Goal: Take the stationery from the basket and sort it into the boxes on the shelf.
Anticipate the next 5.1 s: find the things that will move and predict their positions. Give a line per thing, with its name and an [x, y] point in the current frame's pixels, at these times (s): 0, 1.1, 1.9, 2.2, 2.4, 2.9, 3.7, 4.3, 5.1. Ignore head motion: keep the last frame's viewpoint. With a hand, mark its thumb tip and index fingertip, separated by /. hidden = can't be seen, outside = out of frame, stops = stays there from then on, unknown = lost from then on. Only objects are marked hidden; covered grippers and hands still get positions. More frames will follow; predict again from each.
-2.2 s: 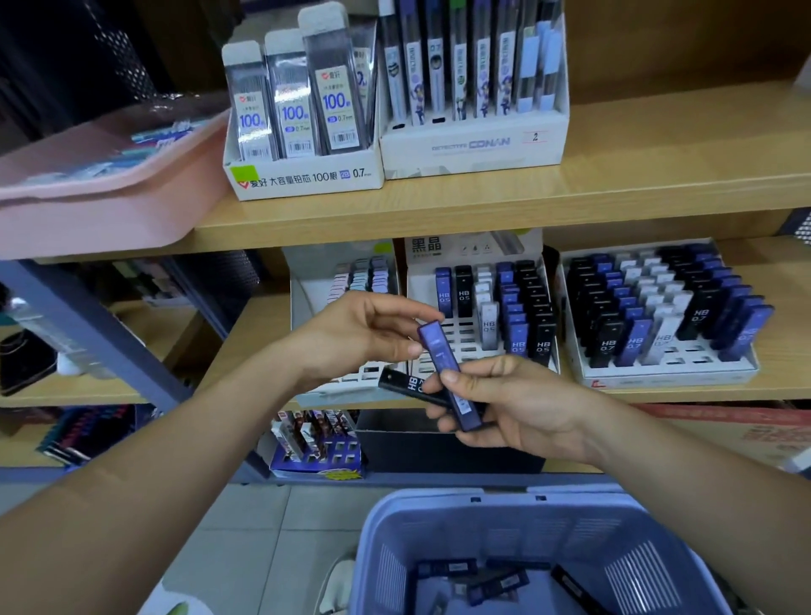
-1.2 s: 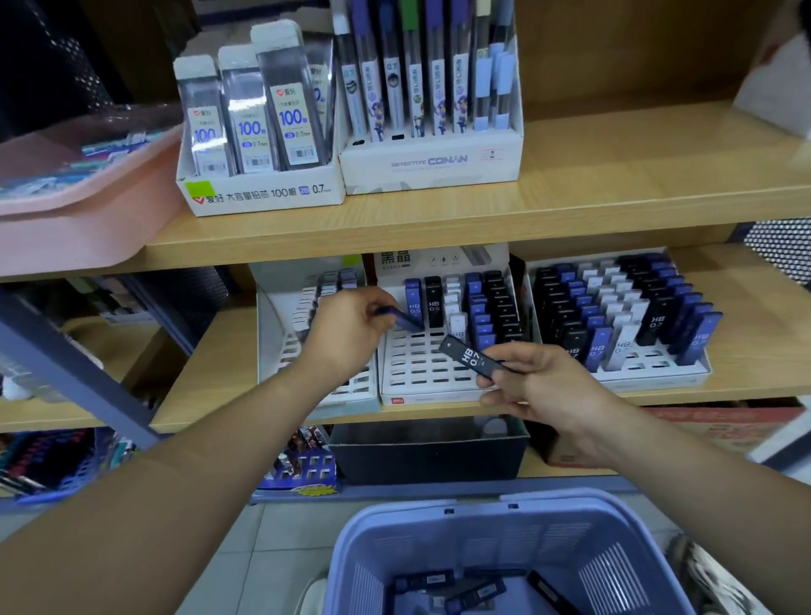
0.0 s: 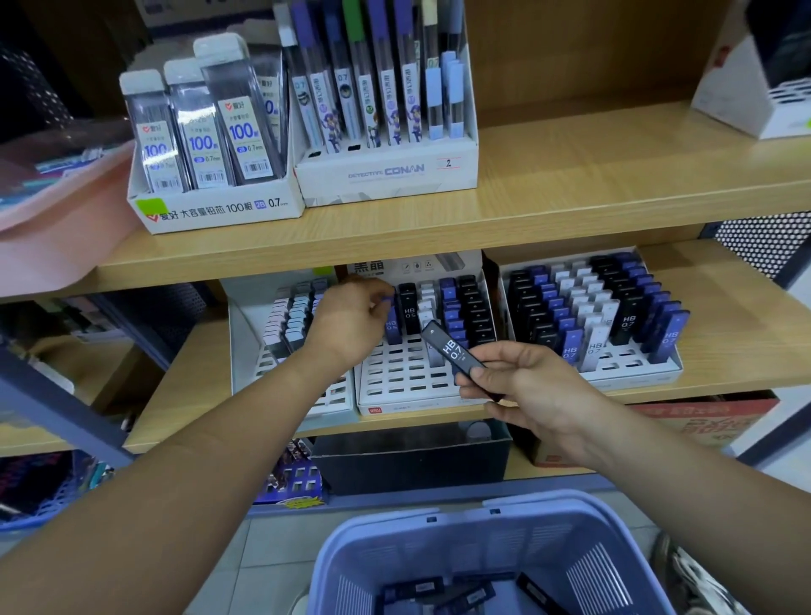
black HB 0.7 lead case: [456, 355] [568, 341] [630, 329] stops
clear lead case with pale cap: hidden hidden hidden hidden hidden hidden hidden outside [489, 554]
clear lead case with pale blue cap: hidden hidden hidden hidden hidden hidden hidden outside [532, 604]
left hand: [380, 298]/[389, 291] [549, 320]/[566, 309] [638, 297]/[644, 284] [652, 304]/[648, 299] [643, 300]/[644, 291] [474, 556]/[492, 559] outside outside [476, 542]/[492, 583]
right hand: [468, 372]/[458, 360] [641, 430]/[640, 366] [670, 399]/[667, 357] [672, 400]/[665, 361] [674, 405]/[665, 360] [598, 573]/[583, 562] outside outside [508, 532]/[511, 555]

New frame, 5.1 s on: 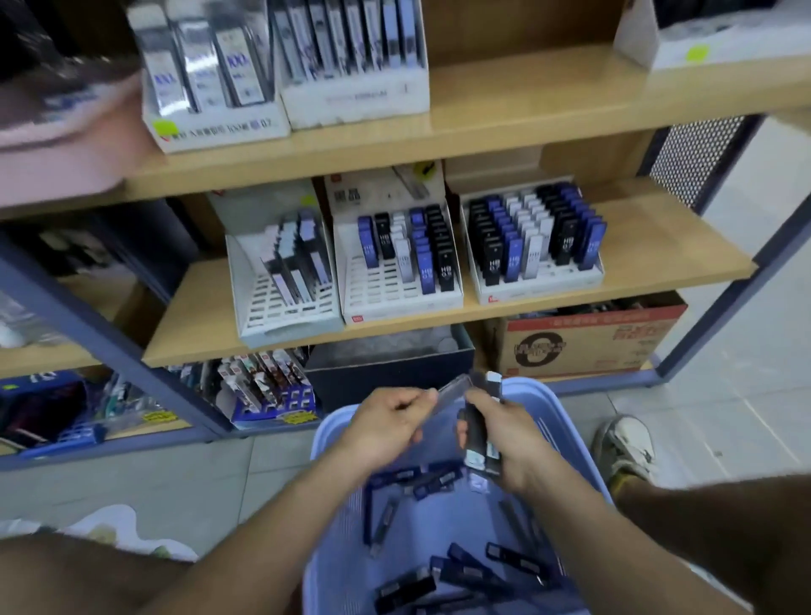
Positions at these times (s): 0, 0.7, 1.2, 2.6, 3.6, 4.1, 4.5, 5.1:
clear lead case with pale cap: [444, 394] [362, 278] [273, 271] [293, 283] [290, 275] [288, 271] hidden hidden
clear lead case with pale blue cap: [476, 434] [443, 305] [400, 325] [395, 314] [365, 280] [377, 281] [362, 319] [287, 283]
clear lead case with pale blue cap: [493, 421] [450, 290] [409, 308] [411, 310] [412, 290] [419, 288] [395, 304] [400, 308]
clear lead case with lavender cap: [479, 463] [468, 337] [421, 351] [419, 338] [429, 325] [428, 322] [414, 335] [409, 335]
left hand: [435, 388]/[445, 412] [332, 285]/[336, 254] [243, 257]/[245, 248] [280, 263]/[285, 252] [327, 282]/[336, 271] [374, 316]/[375, 324] [347, 270]/[352, 262] [275, 265]/[276, 254]
right hand: [461, 390]/[462, 404] [403, 312]/[409, 296] [359, 299]/[369, 309] [371, 296]/[371, 308] [372, 262]/[364, 279] [376, 274]/[378, 270] [352, 305]/[357, 287] [376, 290]/[373, 293]

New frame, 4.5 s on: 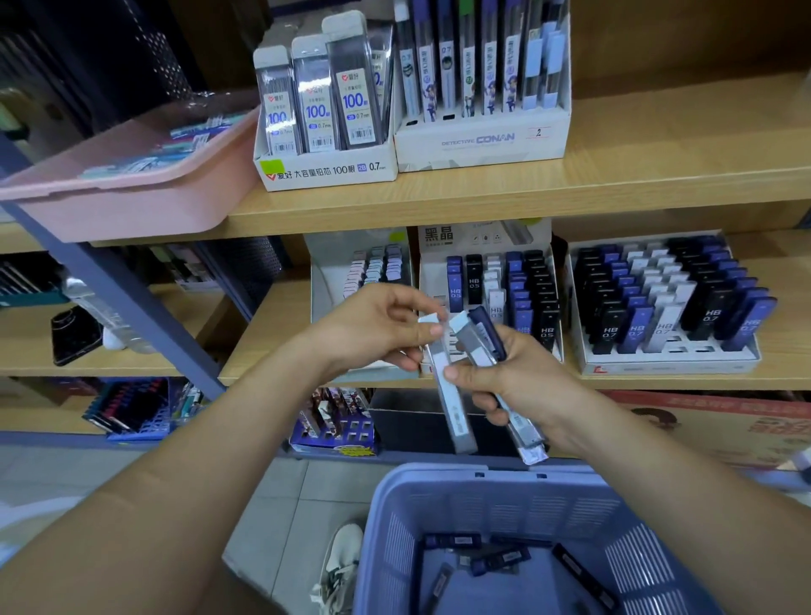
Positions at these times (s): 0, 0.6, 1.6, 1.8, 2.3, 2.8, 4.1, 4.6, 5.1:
clear lead case with pale blue cap: [449, 384] [368, 326] [375, 334] stops
clear lead case with pale blue cap: [492, 377] [495, 377] [489, 372] [489, 371] [473, 361] [317, 350] [337, 285] [338, 282] hidden
clear lead case with lavender cap: [513, 418] [502, 412] [512, 416] [513, 419] [520, 427] [488, 393] [445, 362] [439, 352] [438, 345]
blue lead refill case: [488, 334] [498, 333] [494, 336] [491, 333] [475, 343] [501, 383] [444, 335] [452, 341] [437, 326]
left hand: [441, 330]/[445, 320] [359, 308]/[361, 296] [366, 310]/[367, 306] [366, 306]/[362, 311] [436, 327]/[442, 315] [287, 321]/[292, 306] [325, 269]/[331, 258] [318, 271]/[337, 257] [393, 308]/[399, 301]
right hand: [441, 371]/[448, 348] [468, 352]/[463, 354] [463, 336]/[459, 351] [463, 335]/[459, 350] [452, 329]/[448, 362] [455, 362]/[440, 362] [427, 340]/[421, 351] [429, 339]/[419, 346] [432, 316]/[406, 343]

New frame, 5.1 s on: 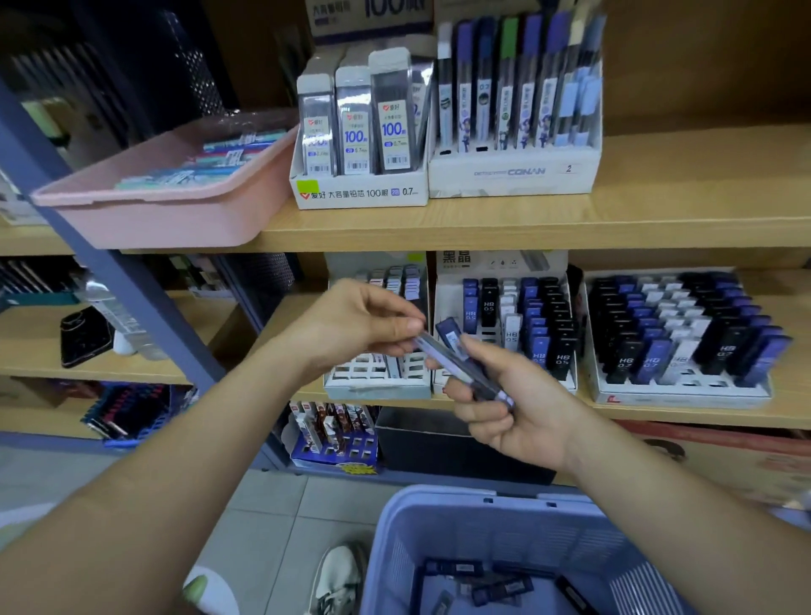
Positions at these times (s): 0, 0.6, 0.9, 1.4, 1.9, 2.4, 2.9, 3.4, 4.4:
clear lead case with lavender cap: [461, 369] [438, 385] [430, 375] [414, 312] [414, 325] [415, 325] hidden hidden hidden
blue lead refill case: [461, 350] [491, 331] [480, 347] [520, 364] [521, 373] [515, 377] [505, 393] [509, 386] [456, 323]
left hand: [417, 329]/[423, 323] [431, 398]/[444, 361] [435, 356]/[442, 310] [412, 297]/[414, 273] [409, 307]/[414, 294] [408, 301]/[409, 301] [486, 370]/[484, 348] [499, 354]/[514, 343] [452, 304]/[454, 297]
right hand: [457, 339]/[430, 365] [450, 350]/[456, 357] [449, 339]/[447, 360] [504, 344]/[480, 358] [506, 354]/[480, 367] [502, 357]/[473, 366] [488, 397]/[477, 394] [510, 367]/[508, 353] [581, 405]/[575, 374]

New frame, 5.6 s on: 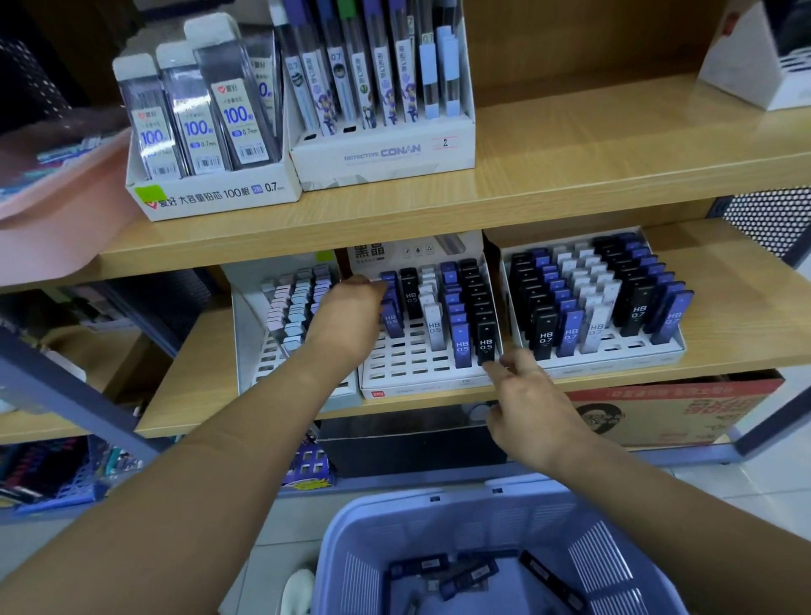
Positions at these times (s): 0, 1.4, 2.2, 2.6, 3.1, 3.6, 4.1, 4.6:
clear lead case with pink cap: hidden hidden [474, 562] [472, 521] [459, 440] [417, 381] [354, 384] [201, 347]
black HB 0.5 lead case: hidden hidden [468, 612] [473, 595] [455, 498] [536, 382] [424, 403] [390, 413]
blue lead refill case: hidden hidden hidden hidden [470, 429] [525, 355] [426, 378] [380, 376]
left hand: [361, 308]/[378, 290] outside [458, 545]/[463, 567] [470, 476]/[470, 484] [423, 395]/[430, 392] [362, 369]/[371, 341] [310, 369]/[314, 358] [169, 334]/[174, 331]
right hand: [489, 404]/[482, 367] outside [459, 587]/[448, 607] [455, 570]/[472, 589] [458, 544]/[439, 486] [502, 416]/[524, 406] [396, 438]/[409, 431] [359, 415]/[358, 412]

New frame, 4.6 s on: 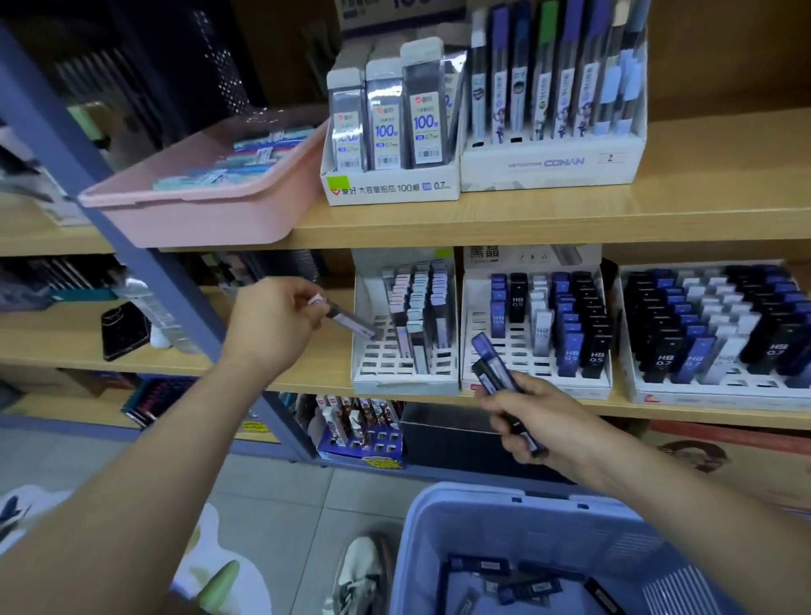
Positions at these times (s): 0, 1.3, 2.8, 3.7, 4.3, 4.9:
clear lead case with pink cap: [343, 317] [399, 325] hidden hidden hidden hidden
black HB 0.5 lead case: [504, 403] [503, 381] [525, 339] [520, 308] [526, 308] hidden
blue lead refill case: [498, 368] [517, 355] [596, 359] [621, 349] [607, 338] [578, 348]
pale grey lead refill case: hidden [522, 383] [604, 372] [629, 360] [630, 352] [629, 362]
left hand: [322, 302]/[325, 300] [401, 296]/[410, 284] [502, 317]/[507, 309] [511, 289]/[519, 281] [516, 287]/[525, 278] [567, 303]/[555, 322]
right hand: [476, 400]/[473, 398] [495, 369]/[472, 380] [589, 380]/[582, 387] [604, 351]/[586, 365] [606, 332]/[586, 358] [596, 348]/[575, 356]

